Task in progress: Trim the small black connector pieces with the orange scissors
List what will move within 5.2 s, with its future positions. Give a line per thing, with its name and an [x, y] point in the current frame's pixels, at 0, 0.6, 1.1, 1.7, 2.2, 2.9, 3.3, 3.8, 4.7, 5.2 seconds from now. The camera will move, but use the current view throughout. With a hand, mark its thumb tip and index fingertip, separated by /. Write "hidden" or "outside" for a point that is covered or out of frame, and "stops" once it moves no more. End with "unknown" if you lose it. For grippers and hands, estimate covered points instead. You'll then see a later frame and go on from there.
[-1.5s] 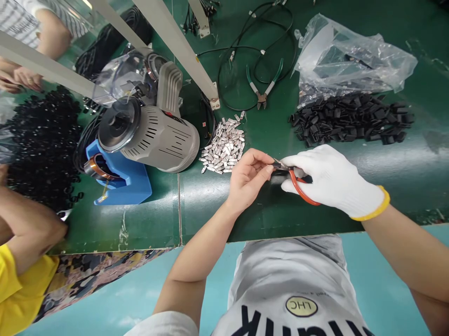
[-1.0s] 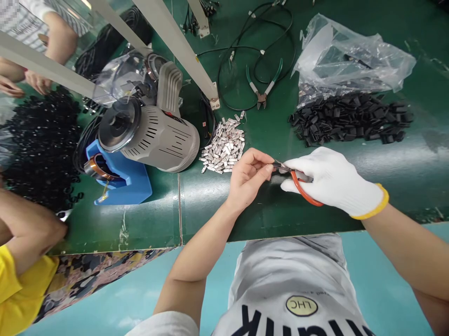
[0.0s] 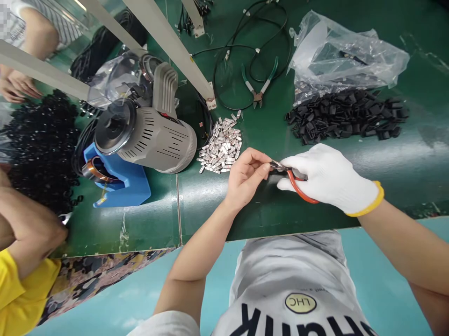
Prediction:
left hand: [273, 167]/[269, 164] [273, 168]/[269, 164] [274, 169]/[269, 165] [274, 169]/[269, 164] [273, 167]/[269, 164] [274, 169]/[269, 155] [277, 167]/[272, 165] [267, 160]/[268, 171] [271, 162]/[273, 172] [270, 161]/[263, 176]
right hand: [281, 179]/[287, 173] [281, 183]/[285, 172] [280, 183]/[284, 172] [281, 179]/[287, 173] [281, 182]/[299, 180] [284, 179]/[294, 175] [285, 175]/[298, 176] [283, 178]/[297, 175] [281, 181]/[297, 175] [280, 185]/[292, 170]

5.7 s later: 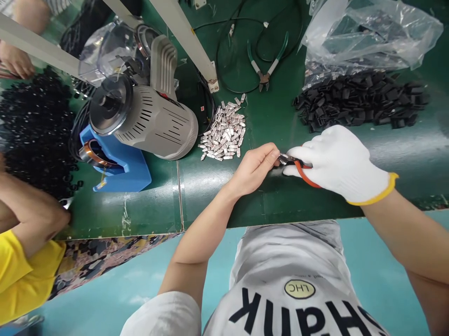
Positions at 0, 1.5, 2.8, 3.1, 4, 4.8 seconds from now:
orange-handled scissors: [299, 166] [317, 172] [316, 169] [316, 166] [344, 123] [315, 160]
small black connector piece: [281, 159] [285, 152] [282, 145] [280, 145] [252, 132] hidden
left hand: [282, 152]/[276, 167] [285, 164]/[288, 162] [281, 158]/[283, 150] [280, 153]/[284, 136] [252, 129]/[253, 127] [271, 108]/[276, 105]
right hand: [291, 167]/[306, 165] [295, 181]/[294, 187] [305, 155]/[294, 181] [306, 150]/[294, 175] [361, 88]/[319, 111] [291, 166]/[292, 147]

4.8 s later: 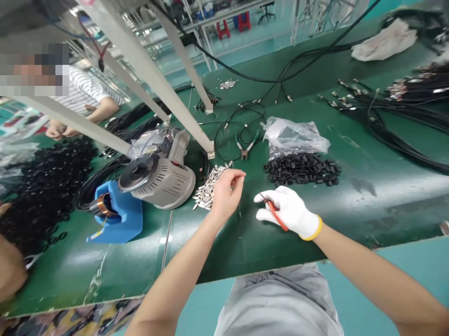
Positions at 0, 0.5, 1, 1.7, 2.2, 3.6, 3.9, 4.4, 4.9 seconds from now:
orange-handled scissors: [272, 210] [279, 203] [279, 203] [282, 198] [267, 221] [260, 195] [259, 201] stops
small black connector piece: hidden hidden hidden hidden [251, 211] [235, 194] stops
right hand: [256, 215]/[258, 201] [265, 200]/[263, 190] [263, 201]/[261, 190] [266, 198]/[263, 197] [258, 224]/[255, 223] [252, 205]/[257, 195] [254, 211]/[258, 195] stops

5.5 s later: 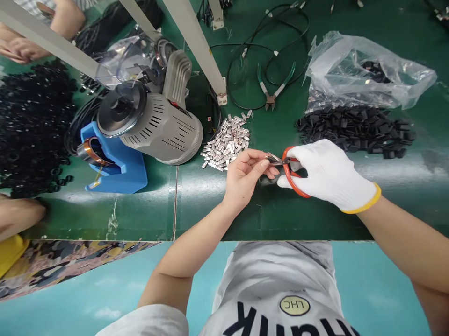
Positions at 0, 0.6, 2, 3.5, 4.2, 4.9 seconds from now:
orange-handled scissors: [290, 168] [289, 168] [288, 172] [293, 175] stops
small black connector piece: [272, 161] [272, 161] [272, 162] [279, 169] [280, 170] [283, 171]
left hand: [271, 160]/[268, 160] [272, 160]/[268, 160] [271, 162]/[266, 163] [281, 170]/[274, 171] [283, 170]/[274, 169] [285, 172]/[276, 171]
right hand: [282, 179]/[290, 164] [281, 181]/[289, 164] [281, 179]/[297, 167] [280, 185]/[303, 173] stops

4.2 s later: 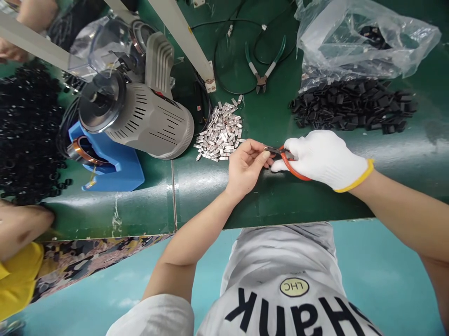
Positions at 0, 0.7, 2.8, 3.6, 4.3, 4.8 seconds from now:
orange-handled scissors: [287, 159] [289, 160] [288, 146] [283, 157] stops
left hand: [275, 152]/[266, 152] [277, 154]/[268, 155] [195, 117]/[205, 117] [286, 100]/[291, 105] [201, 99]/[208, 103] [201, 101]/[209, 103]
right hand: [276, 164]/[297, 155] [279, 164]/[299, 155] [281, 157]/[284, 152] [276, 165]/[278, 157] [277, 165]/[275, 161] [278, 164]/[277, 162]

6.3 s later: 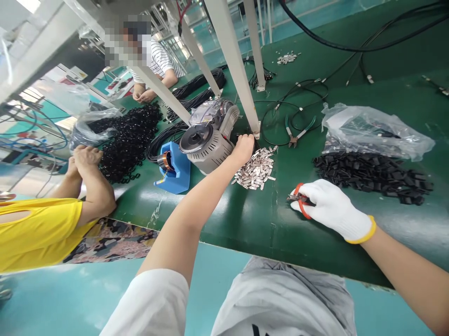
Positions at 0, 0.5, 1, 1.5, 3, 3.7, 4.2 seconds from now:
orange-handled scissors: [300, 200] [301, 201] [299, 201] [300, 201] [315, 185] [316, 186] hidden
left hand: [248, 145]/[253, 143] [258, 140]/[262, 142] [260, 145]/[260, 146] unknown
right hand: [298, 203]/[299, 201] [299, 203]/[302, 205] [300, 204]/[305, 206] [300, 204]/[304, 204] [305, 189]/[309, 183] [300, 192]/[302, 183] unknown

